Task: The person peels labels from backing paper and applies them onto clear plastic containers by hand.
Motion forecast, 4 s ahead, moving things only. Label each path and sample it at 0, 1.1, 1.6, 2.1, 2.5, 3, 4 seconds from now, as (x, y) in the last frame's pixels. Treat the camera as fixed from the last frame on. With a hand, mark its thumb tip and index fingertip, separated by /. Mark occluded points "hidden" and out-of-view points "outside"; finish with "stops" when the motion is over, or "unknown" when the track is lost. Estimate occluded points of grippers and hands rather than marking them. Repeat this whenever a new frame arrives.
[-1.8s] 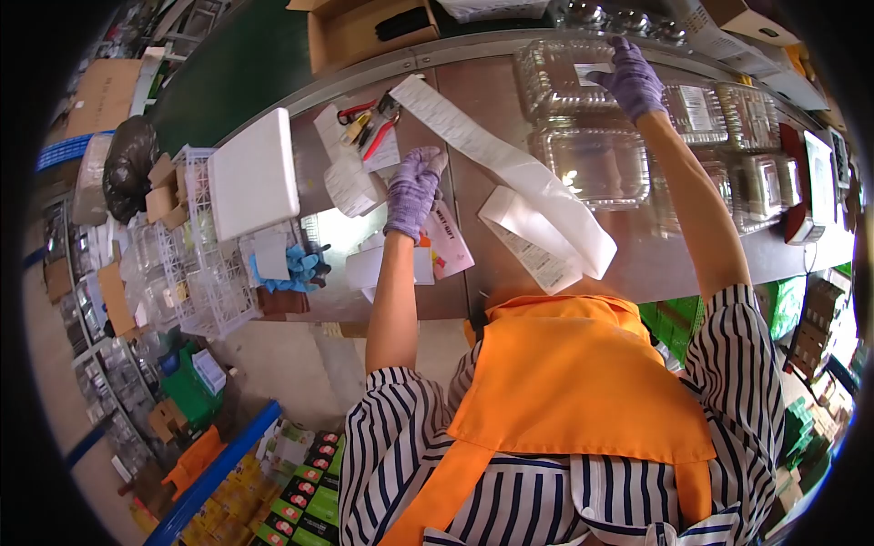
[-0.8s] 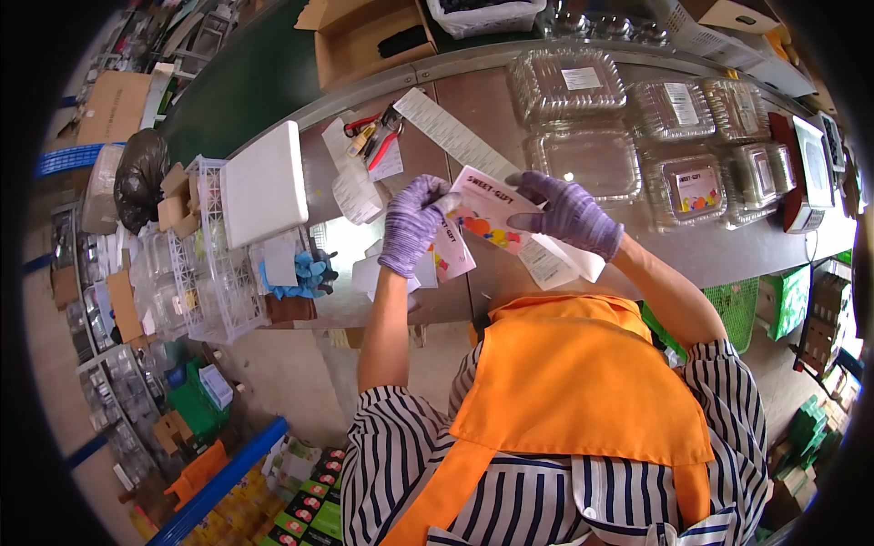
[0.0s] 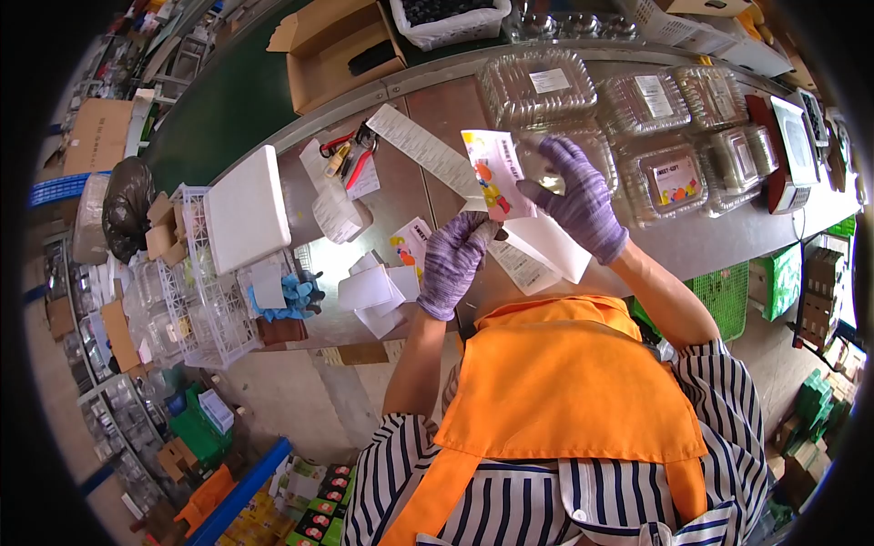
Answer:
pink Sweet Gift sticker: (498, 175) (471, 215) (465, 200) (490, 182) (563, 171) (577, 167) (565, 170)
white sticker backing sheet: hidden hidden hidden hidden (384, 251) (377, 282) (377, 282)
left hand: (490, 226)/(497, 228) (501, 240)/(502, 240) (501, 240)/(500, 238) (504, 233)/(497, 238) (359, 264)/(351, 271) (486, 220)/(480, 185) (520, 205)/(503, 177)
right hand: (522, 185)/(525, 153) (518, 238)/(513, 225) (516, 235)/(510, 221) (518, 230)/(511, 226) (598, 185)/(596, 179) (616, 183)/(615, 176) (608, 187)/(614, 170)

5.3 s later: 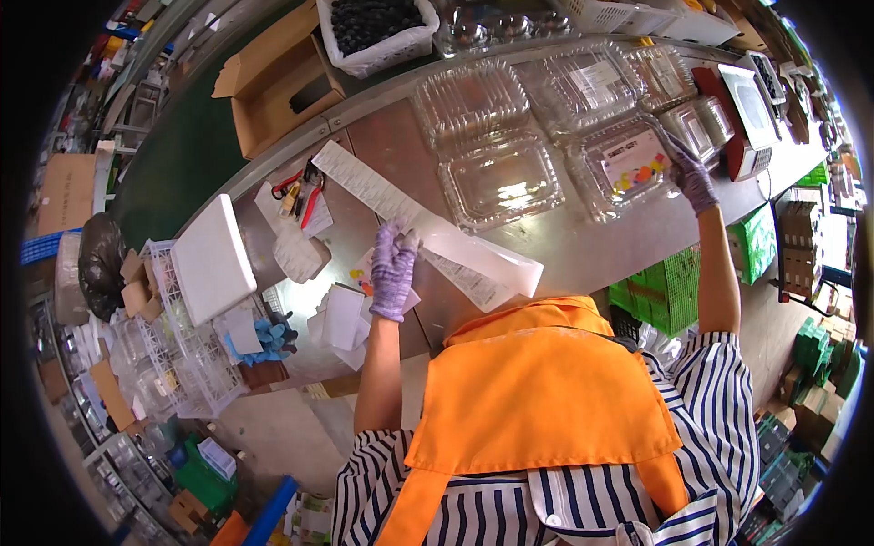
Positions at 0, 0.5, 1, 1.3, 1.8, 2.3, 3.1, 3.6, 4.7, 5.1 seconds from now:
long white label strip: (457, 246) (457, 246) (455, 245) (455, 245) (478, 257) (464, 227) (476, 234) (481, 257) (474, 276) (472, 213)
short white label strip: hidden hidden hidden hidden hidden hidden hidden hidden (378, 159) (333, 153)
small white printed label: hidden hidden hidden hidden (443, 223) (474, 96) stops
left hand: (413, 235)/(405, 222) (425, 253)/(429, 257) (396, 230)/(393, 239) (427, 228)/(419, 224) (428, 218)/(428, 226) (389, 200)/(390, 209) (385, 181)/(392, 189) (460, 208)/(454, 201) (412, 202)/(404, 202) (459, 279)/(427, 211)
right hand: (671, 147)/(665, 135) (565, 187)/(558, 179) (501, 273)/(495, 257) (481, 247)/(477, 220) (462, 228)/(449, 208) (474, 91)/(486, 83) (465, 219)/(461, 209) (468, 229)/(469, 219) (471, 262)/(455, 244) (479, 125)/(455, 116)

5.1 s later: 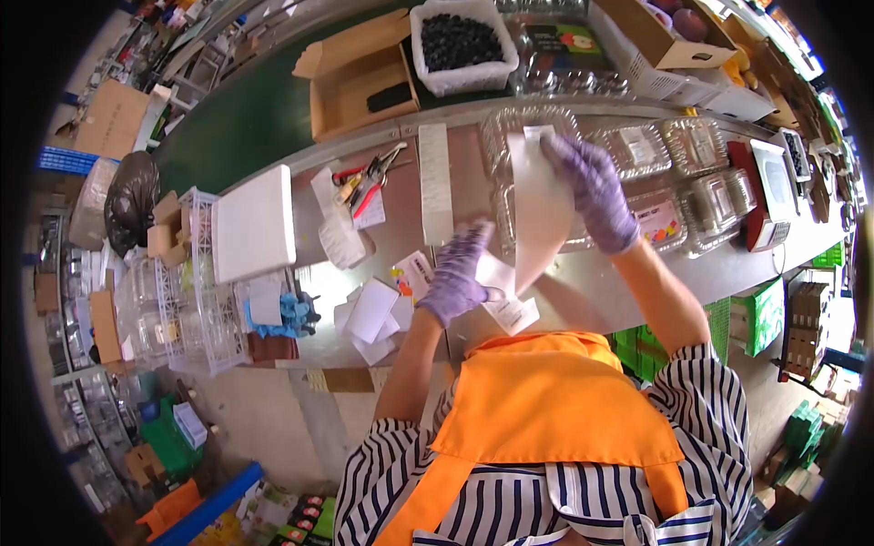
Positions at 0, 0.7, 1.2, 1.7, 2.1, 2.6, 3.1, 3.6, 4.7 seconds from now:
long white label strip: (538, 225) (475, 231) (484, 238) (475, 237) (500, 266) (496, 234) (459, 266) (462, 267) (459, 225)
pink Sweet Gift sticker: (412, 276) (412, 276) (412, 276) (412, 276) (412, 276) (412, 276) (424, 285) (399, 261) (492, 254)
white printed label: hidden hidden (488, 249) (500, 234) (538, 122) stops
left hand: (499, 292)/(485, 225) (455, 212)/(466, 217) (475, 245)/(471, 229) (464, 237)/(462, 233) (499, 294)/(488, 292) (507, 264)/(493, 243) (413, 278)/(401, 253) (375, 247)/(376, 241) (491, 257)/(497, 262)
right hand: (560, 156)/(540, 145) (496, 246)/(492, 200) (509, 253)/(505, 236) (504, 240)/(503, 231) (536, 109)/(550, 102) (506, 136)/(504, 106) (505, 332)/(497, 321) (497, 294)/(493, 278) (507, 262)/(500, 248)

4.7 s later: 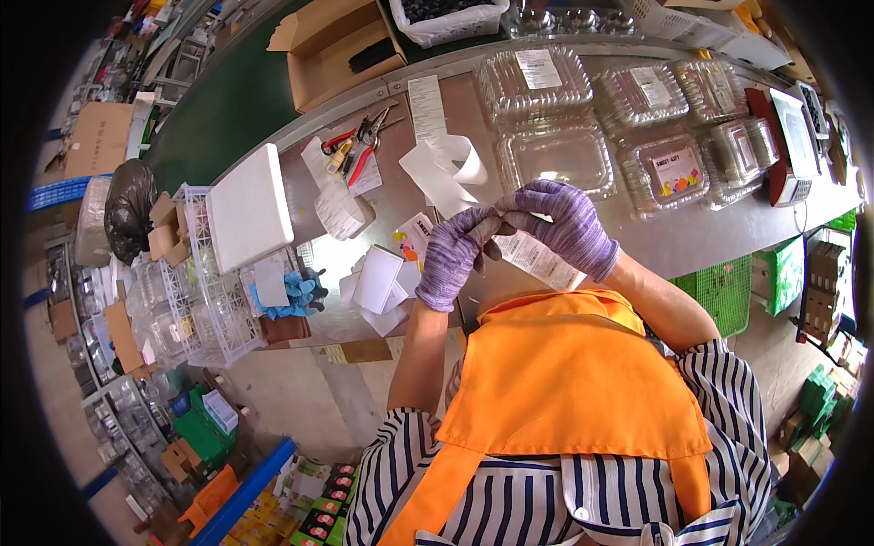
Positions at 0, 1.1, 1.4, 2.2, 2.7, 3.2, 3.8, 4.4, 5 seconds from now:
pink Sweet Gift sticker: (494, 216) (505, 219) (509, 223) (519, 203) (573, 156) (578, 154) (566, 162) stops
white sticker backing sheet: hidden hidden hidden (493, 191) (519, 155) (525, 152) (505, 146) (509, 148) (476, 147)
left hand: (494, 217)/(503, 222) (505, 228)/(502, 229) (509, 227)/(506, 228) (483, 213)/(478, 216) (470, 202)/(480, 194) (563, 208)/(572, 168) (538, 196)/(528, 171) (487, 145)/(485, 151) (483, 153)/(486, 151)
right hand: (513, 223)/(504, 207) (519, 231)/(517, 217) (521, 231)/(518, 221) (549, 196)/(542, 202) (605, 175)/(603, 167) (598, 178)/(599, 168) (602, 183)/(600, 159) (603, 172)/(612, 154) (604, 165)/(610, 151)

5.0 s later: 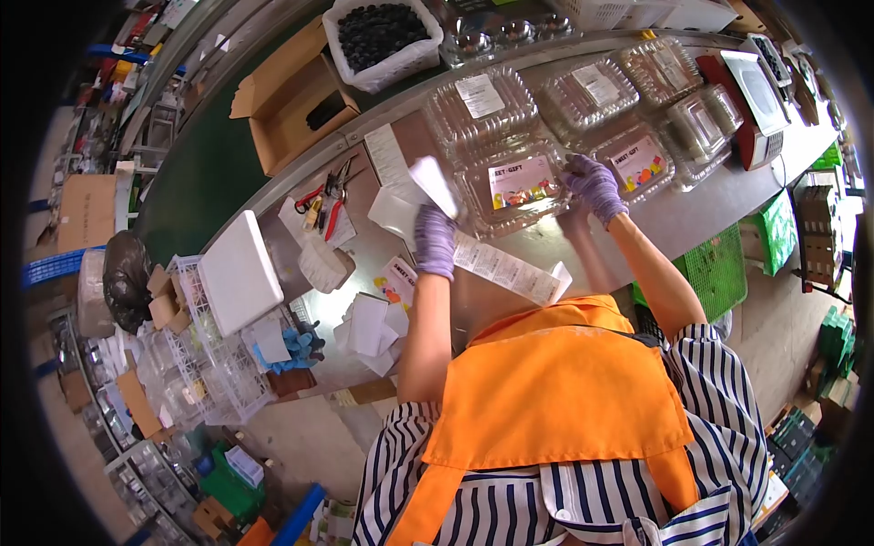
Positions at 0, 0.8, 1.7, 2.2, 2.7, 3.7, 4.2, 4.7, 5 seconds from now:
long white label strip: (467, 254) (467, 254) (467, 254) (451, 250) (443, 243) (463, 266) (497, 285) stops
short white label strip: (388, 158) (388, 158) (388, 158) (388, 158) (388, 158) (388, 158) (386, 180) (405, 216) (404, 218)
clear clamshell container: (497, 146) (495, 147) (618, 126) (608, 130) stops
pink Sweet Gift sticker: (520, 183) (516, 180) (643, 157) (639, 164) stops
white sticker backing sheet: (433, 186) (505, 208) (407, 275) (355, 311) stops
white printed label: (479, 96) (476, 98) (600, 80) stops
small white printed label: hidden hidden hidden hidden (453, 242) (467, 95) stops
left hand: (439, 191)/(443, 187) (489, 204)/(467, 185) (369, 272)/(356, 264) (434, 235)/(431, 247) (425, 240)/(430, 251) (398, 230)/(381, 224) (419, 221)/(412, 222) (420, 212)/(419, 228) (420, 213)/(424, 226)
right hand: (563, 175)/(567, 159) (559, 170)/(555, 163) (676, 132)/(669, 127) (529, 214)/(519, 196) (473, 245)/(466, 240) (455, 269)/(446, 254) (446, 224)/(444, 208) (452, 226)/(431, 193) (454, 226)/(445, 214)

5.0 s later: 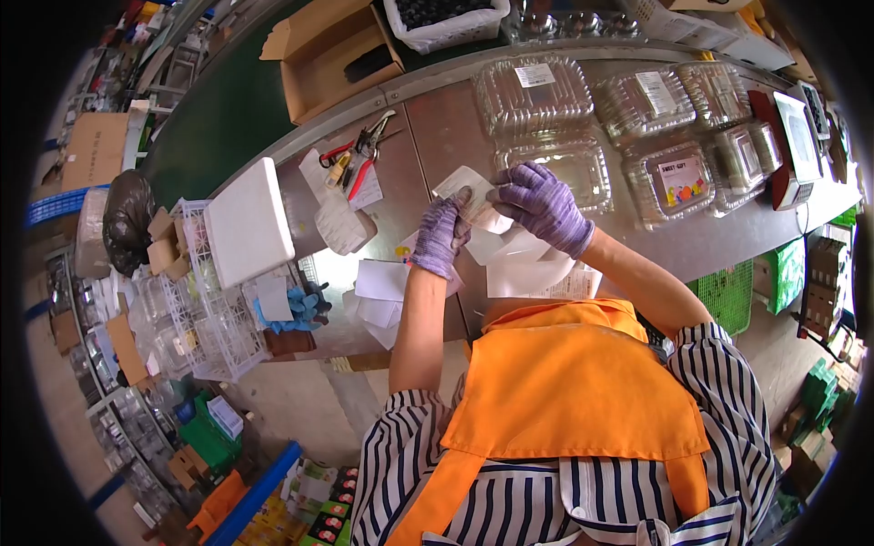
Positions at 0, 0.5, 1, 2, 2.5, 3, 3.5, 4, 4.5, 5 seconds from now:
short white label strip: (468, 194) (455, 144) stops
pink Sweet Gift sticker: (436, 272) (436, 272) (436, 272) (472, 218) (486, 253) (503, 254) (531, 265) (508, 251) (506, 264) (500, 265)
left hand: (465, 188)/(465, 201) (436, 177)/(408, 168) (411, 256)/(389, 238) (418, 212)/(424, 217) (491, 234)/(495, 241) (489, 239)/(491, 237) (506, 239)/(502, 239) (502, 238)/(501, 239) (504, 245)/(498, 243) (507, 249)/(502, 242)
right hand: (502, 209)/(496, 194) (536, 93)/(553, 75) (507, 150)/(508, 136) (500, 196)/(495, 187) (509, 235)/(500, 218) (519, 245)/(507, 235) (517, 246)/(515, 229) (513, 252)/(512, 235) stops

